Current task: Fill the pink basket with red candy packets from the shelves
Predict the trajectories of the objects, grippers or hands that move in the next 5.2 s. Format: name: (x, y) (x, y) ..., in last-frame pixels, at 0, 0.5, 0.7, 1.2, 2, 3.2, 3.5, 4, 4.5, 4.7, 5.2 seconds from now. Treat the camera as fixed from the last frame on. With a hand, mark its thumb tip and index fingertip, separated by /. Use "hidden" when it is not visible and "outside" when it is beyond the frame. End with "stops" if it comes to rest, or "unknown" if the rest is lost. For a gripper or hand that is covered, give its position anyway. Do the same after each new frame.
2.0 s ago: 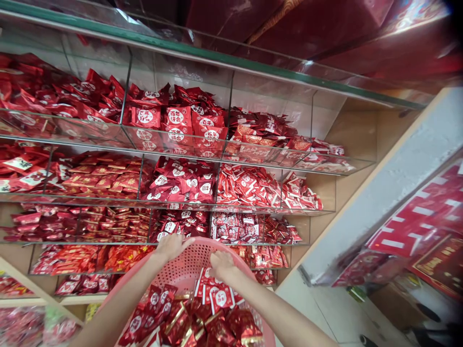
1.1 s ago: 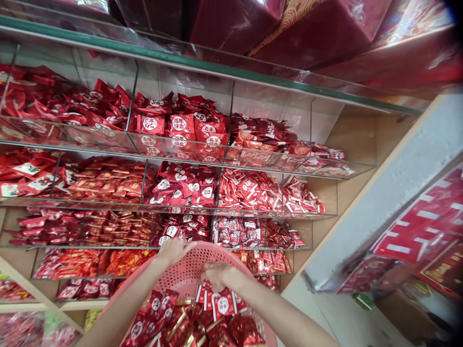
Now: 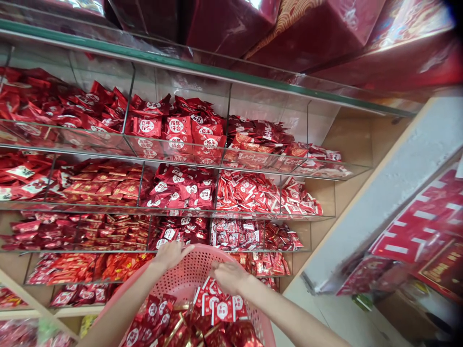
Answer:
pink plastic basket: (187, 308) (187, 306) (187, 304) (186, 307) (186, 309) (186, 320) (186, 321) (186, 321) (185, 312) stops
red candy packet with white edges: hidden hidden hidden hidden (248, 192) (224, 283) (229, 293) (230, 295) hidden hidden hidden
right hand: (220, 279)/(213, 280) (242, 193)/(243, 185) (239, 193)/(242, 184) (241, 198)/(248, 192) (242, 193)/(249, 191) (228, 305)/(223, 278) (239, 311)/(231, 281) (235, 297)/(235, 279) (249, 226)/(253, 225) (262, 203)/(265, 200) (268, 190)/(269, 196)

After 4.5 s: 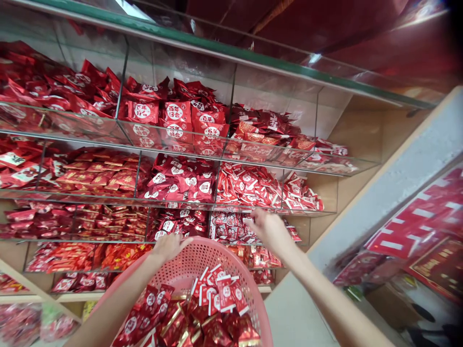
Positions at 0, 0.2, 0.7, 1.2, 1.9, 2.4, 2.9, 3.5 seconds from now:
red candy packet with white edges: hidden (268, 194) (268, 189) (233, 262) (228, 286) hidden hidden hidden
right hand: (249, 220)/(253, 219) (263, 197)/(266, 194) (271, 184)/(270, 191) (234, 249)/(238, 260) (229, 266)/(224, 268) (224, 230)/(229, 233) (224, 188)/(229, 178) (229, 185)/(231, 177)

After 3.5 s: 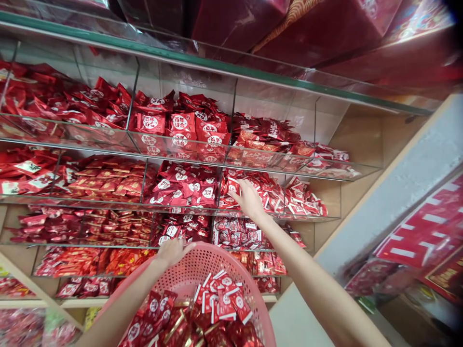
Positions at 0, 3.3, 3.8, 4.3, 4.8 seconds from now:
pink plastic basket: (187, 307) hidden (174, 296) (168, 286) (175, 304)
right hand: (232, 191)/(233, 183) (232, 230)/(224, 228) unknown

